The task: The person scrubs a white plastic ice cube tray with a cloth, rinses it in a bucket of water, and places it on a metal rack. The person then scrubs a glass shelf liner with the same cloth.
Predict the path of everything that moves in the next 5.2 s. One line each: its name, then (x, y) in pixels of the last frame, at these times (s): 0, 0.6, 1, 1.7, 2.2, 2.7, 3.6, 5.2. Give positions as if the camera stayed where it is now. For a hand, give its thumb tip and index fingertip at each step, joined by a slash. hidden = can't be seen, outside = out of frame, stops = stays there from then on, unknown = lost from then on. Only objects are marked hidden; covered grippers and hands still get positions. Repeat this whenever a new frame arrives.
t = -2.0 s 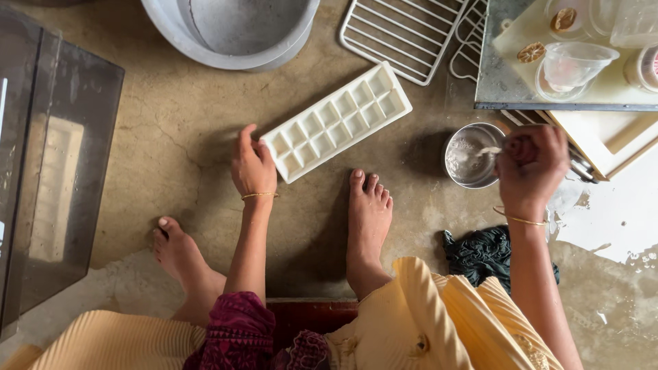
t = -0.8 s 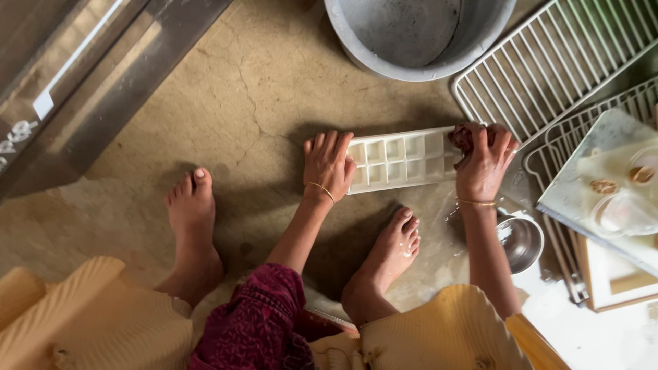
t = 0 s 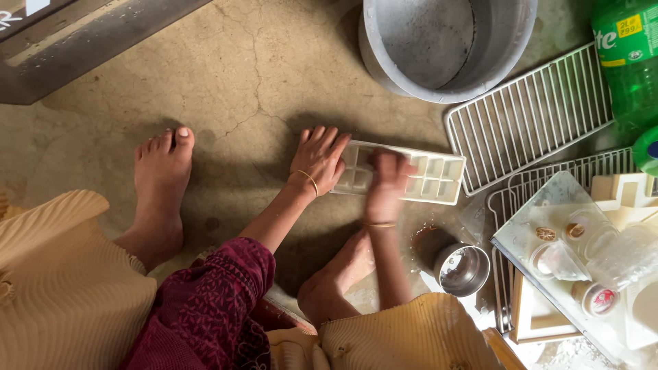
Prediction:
white plastic ice cube tray: (397, 172) (392, 175) (393, 174) (396, 178) (396, 179) (388, 192) (391, 193) (439, 174)
maroon cloth: (382, 161) (389, 175) (347, 153) (388, 174) (353, 159) (345, 171) (356, 169) (383, 139)
left hand: (340, 160)/(345, 135) (337, 153)/(342, 130) (330, 146)/(344, 139) (347, 140)/(356, 141) (347, 142)/(356, 145) (348, 149)/(354, 152) (346, 151)/(356, 156) (369, 121)/(369, 120)
right hand: (382, 172)/(381, 149) (397, 172)/(398, 164) (326, 169)/(344, 145) (398, 160)/(390, 165) (340, 165)/(350, 153) (345, 167)/(348, 157) (338, 179)/(347, 161) (377, 155)/(379, 142)

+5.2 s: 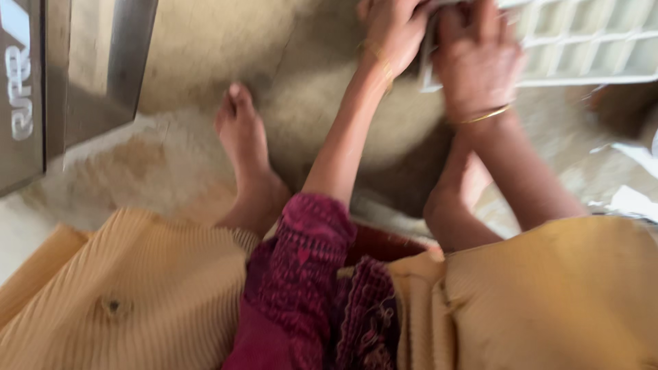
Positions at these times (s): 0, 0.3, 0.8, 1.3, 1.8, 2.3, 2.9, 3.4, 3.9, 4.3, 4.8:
white plastic ice cube tray: (565, 36) (510, 87) (519, 82) (516, 82) (505, 77) (503, 72) (492, 70) (490, 72) stops
maroon cloth: (452, 21) (438, 88) (442, 62) (436, 61) (448, 96) (421, 90) (412, 85) (414, 89) (432, 155) (399, 163) (405, 164)
left hand: (429, 1)/outside (414, 49)/(427, 42) (414, 42)/(435, 35) (416, 44)/(433, 38) (408, 40)/(425, 36) (406, 33)/(423, 29) (401, 34)/(421, 31) (403, 33)/(423, 34) (399, 36)/(423, 35) stops
right hand: (448, 49)/(447, 28) (437, 71)/(441, 62) (426, 79)/(433, 58) (430, 82)/(430, 65) (446, 100)/(442, 81) (419, 102)/(412, 95) (414, 101)/(404, 93) (416, 107)/(402, 101) (435, 129)/(411, 82) (403, 144)/(400, 100) (408, 142)/(404, 100)

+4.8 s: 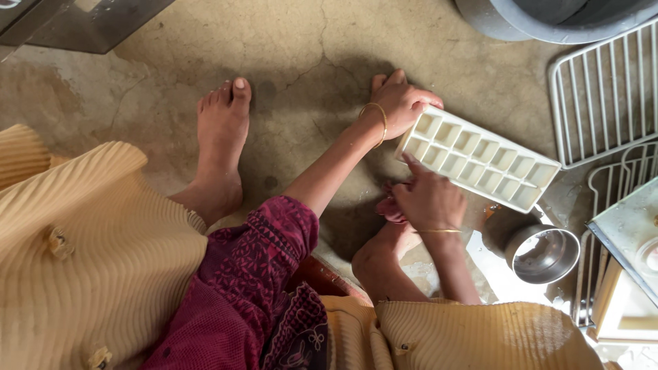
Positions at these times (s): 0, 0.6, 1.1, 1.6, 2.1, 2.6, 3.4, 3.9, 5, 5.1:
white plastic ice cube tray: (477, 158) (476, 159) (475, 158) (478, 167) (466, 148) (469, 152) (474, 154) stops
maroon cloth: (392, 205) (431, 164) (435, 159) (466, 159) (452, 123) (444, 126) (453, 129) (464, 154) (483, 146) (475, 140)
left hand: (421, 102)/(438, 109) (424, 101)/(435, 107) (418, 101)/(432, 106) (423, 108)/(437, 108) (410, 105)/(432, 91) (415, 108)/(431, 91) (413, 110)/(435, 95) (414, 112)/(435, 97) stops
right hand: (402, 187)/(409, 151) (433, 165)/(443, 157) (413, 177)/(438, 151) (454, 161)/(456, 150) (436, 138)/(449, 110) (446, 123)/(444, 120) (445, 134)/(446, 135) (477, 131)/(466, 127) (475, 156)/(484, 146) (454, 153)/(460, 153)

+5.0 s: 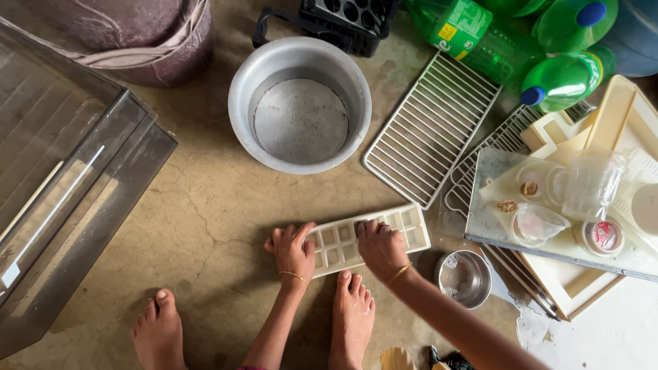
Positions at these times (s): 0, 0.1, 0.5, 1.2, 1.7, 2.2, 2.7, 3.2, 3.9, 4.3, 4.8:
white plastic ice cube tray: (365, 241) (366, 241) (365, 238) (367, 233) (367, 238) (374, 235) (374, 231) stops
maroon cloth: (368, 228) (363, 227) (398, 247) (370, 244) (374, 245) (365, 249) (365, 255) (394, 237) (379, 258) (388, 213) (386, 216)
left hand: (307, 242)/(313, 225) (307, 243)/(311, 226) (309, 239)/(309, 221) (311, 236)/(315, 220) (313, 240)/(318, 223) (317, 238)/(322, 220) (314, 237)/(319, 220) (372, 255)/(354, 209) (371, 256)/(357, 209) stops
right hand: (368, 238)/(369, 227) (356, 244)/(362, 240) (401, 230)/(393, 230) (371, 253)/(368, 247) (375, 253)/(370, 249) (361, 267)/(358, 244) (367, 249)/(359, 239) (390, 242)/(390, 232) (387, 243)/(388, 246) (381, 221)/(384, 213) (377, 226)/(385, 224)

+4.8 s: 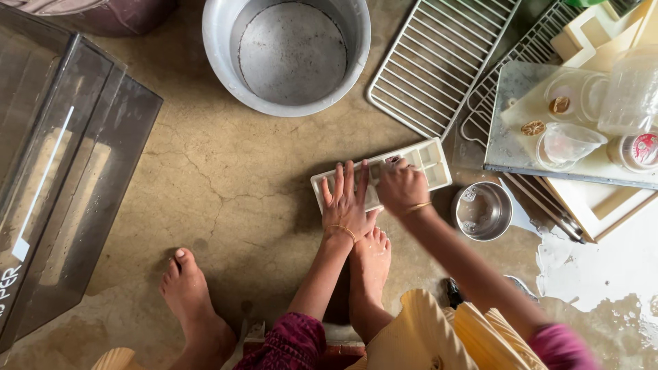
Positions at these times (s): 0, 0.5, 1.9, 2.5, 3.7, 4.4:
maroon cloth: (394, 163) (423, 175) (434, 175) (425, 171) (429, 196) (413, 198)
right hand: (384, 176)/(393, 173) (431, 157)/(419, 157) (441, 170)/(433, 159) (425, 176)/(428, 182) (428, 199)/(433, 190) (415, 191)/(424, 188)

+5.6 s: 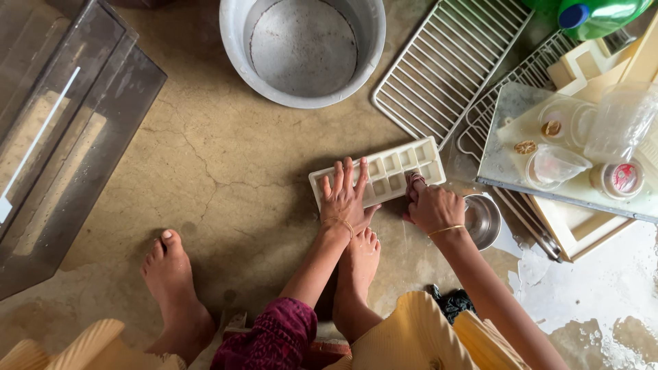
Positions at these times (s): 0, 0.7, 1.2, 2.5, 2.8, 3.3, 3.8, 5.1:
white plastic ice cube tray: (377, 178) (375, 174) (380, 180) (381, 184) (387, 181) (388, 170) (385, 162) (380, 165)
maroon cloth: (414, 191) (436, 196) (363, 157) (437, 193) (426, 213) (409, 158) (351, 204) (360, 199)
left hand: (378, 207)/(362, 158) (376, 206)/(360, 157) (375, 210)/(352, 160) (326, 228)/(340, 193) (337, 221)/(346, 201) (356, 217)/(354, 200) (344, 206)/(345, 194) (334, 220)/(341, 191)
right hand: (410, 207)/(418, 199) (448, 187)/(444, 177) (369, 177)/(361, 162) (461, 189)/(454, 171) (448, 191)/(441, 187) (403, 173)/(401, 157) (353, 214)/(358, 207) (345, 223)/(333, 207)

